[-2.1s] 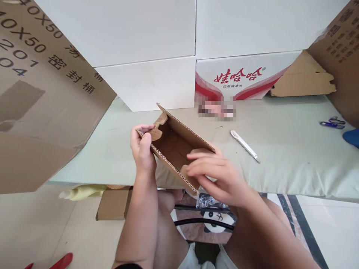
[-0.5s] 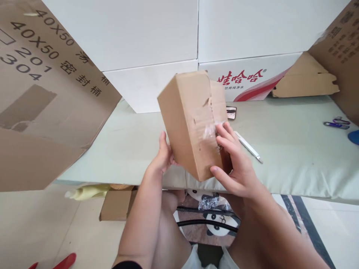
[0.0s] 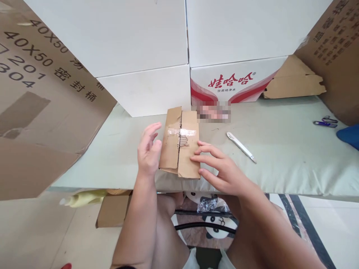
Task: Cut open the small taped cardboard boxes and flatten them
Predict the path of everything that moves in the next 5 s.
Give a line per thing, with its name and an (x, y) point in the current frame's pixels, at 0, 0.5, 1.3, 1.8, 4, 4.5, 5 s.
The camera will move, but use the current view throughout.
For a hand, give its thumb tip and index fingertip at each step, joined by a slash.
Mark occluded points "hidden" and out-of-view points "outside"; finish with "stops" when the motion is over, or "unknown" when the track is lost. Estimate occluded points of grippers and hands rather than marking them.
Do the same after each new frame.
small brown cardboard box: (181, 143) (187, 143) (195, 144) (187, 144) (205, 185) (192, 172) (173, 138)
white utility knife: (241, 147) (236, 140) (237, 151) (219, 157) (249, 133) stops
left hand: (162, 138)/(163, 127) (184, 153)/(186, 140) (203, 162)/(205, 146) (203, 159)/(194, 148) unknown
right hand: (201, 170)/(190, 163) (235, 142)/(234, 140) (220, 148)/(219, 142) (206, 152)/(204, 154) (246, 145)/(221, 147) (229, 139)/(235, 126) (222, 145)/(228, 127)

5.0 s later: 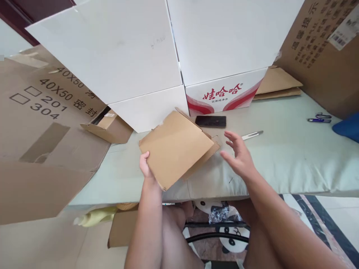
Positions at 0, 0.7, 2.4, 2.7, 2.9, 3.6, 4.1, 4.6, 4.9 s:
small brown cardboard box: (177, 148) (185, 144) outside (264, 84) stops
left hand: (151, 151)/(156, 146) (158, 152)/(164, 143) (162, 149)/(176, 145) (158, 149)/(171, 145) (156, 150)/(171, 146) (154, 148)/(167, 145) stops
right hand: (220, 151)/(224, 133) (203, 168)/(199, 163) (344, 112)/(354, 113) unknown

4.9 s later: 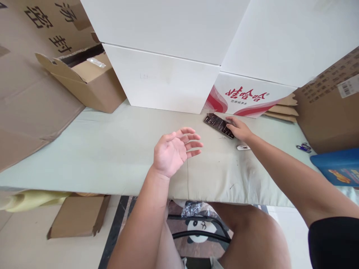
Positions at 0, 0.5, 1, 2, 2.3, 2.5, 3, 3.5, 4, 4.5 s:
right hand: (225, 124)/(222, 118) (210, 123)/(206, 120) (224, 124)/(219, 119) (234, 133)/(231, 124) (231, 128)/(230, 123) (227, 122)/(225, 118) (211, 124)/(205, 120) (225, 127)/(218, 121) (226, 127)/(220, 121) (222, 135)/(224, 120)

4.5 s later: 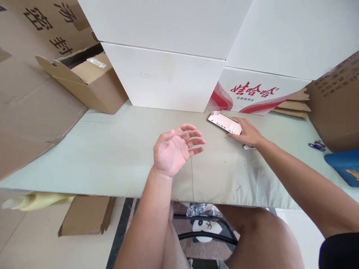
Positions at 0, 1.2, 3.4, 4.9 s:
small brown cardboard box: (91, 81) (91, 81) hidden (255, 159)
left hand: (175, 130)/(192, 130) (170, 134)/(183, 134) unknown
right hand: (227, 133)/(229, 118) (213, 144)/(211, 136) (211, 169)/(203, 167) (266, 155)/(274, 140)

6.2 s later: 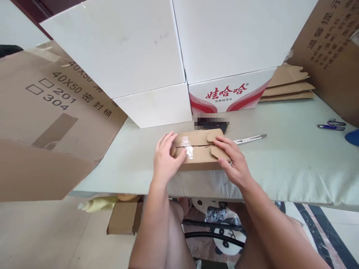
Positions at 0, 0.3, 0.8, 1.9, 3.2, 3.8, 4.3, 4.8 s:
small brown cardboard box: (198, 149) (199, 148) (180, 136) (211, 140) (217, 153) (208, 151) (206, 152) (205, 152)
white utility knife: (250, 139) (250, 139) (250, 139) (250, 139) (291, 152) (232, 157) (226, 155) (221, 156)
left hand: (185, 151)/(180, 136) (193, 167)/(187, 142) (169, 148)/(171, 145) (200, 158)/(202, 159) (219, 182)/(220, 163) (201, 156)/(206, 142) (199, 156)/(204, 144) (198, 156)/(204, 145)
right hand: (217, 156)/(212, 142) (222, 152)/(219, 136) (201, 157)/(202, 140) (226, 152)/(225, 156) (260, 135)/(269, 144) (217, 152)/(213, 143) (213, 150)/(209, 144) (211, 152)/(207, 149)

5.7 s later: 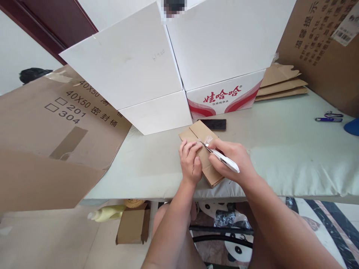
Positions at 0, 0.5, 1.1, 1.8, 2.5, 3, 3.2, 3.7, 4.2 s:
small brown cardboard box: (203, 152) (205, 152) (209, 153) (206, 150) (211, 147) (208, 146) (200, 143) (195, 151) (204, 147)
white utility knife: (222, 158) (241, 159) (271, 146) (248, 138) stops
left hand: (198, 156)/(203, 147) (197, 157)/(202, 147) (194, 156)/(198, 148) (195, 155)/(200, 145) (197, 155)/(199, 145) (172, 155)/(164, 142) (152, 153)/(152, 141) (173, 150)/(168, 142) (182, 164)/(175, 143)
right hand: (213, 155)/(210, 154) (223, 156)/(221, 160) (254, 136)/(252, 133) (221, 156)/(221, 143) (232, 142)/(226, 141) (229, 146)/(223, 143) (224, 154)/(214, 148) (212, 157)/(221, 137) (222, 152)/(228, 139)

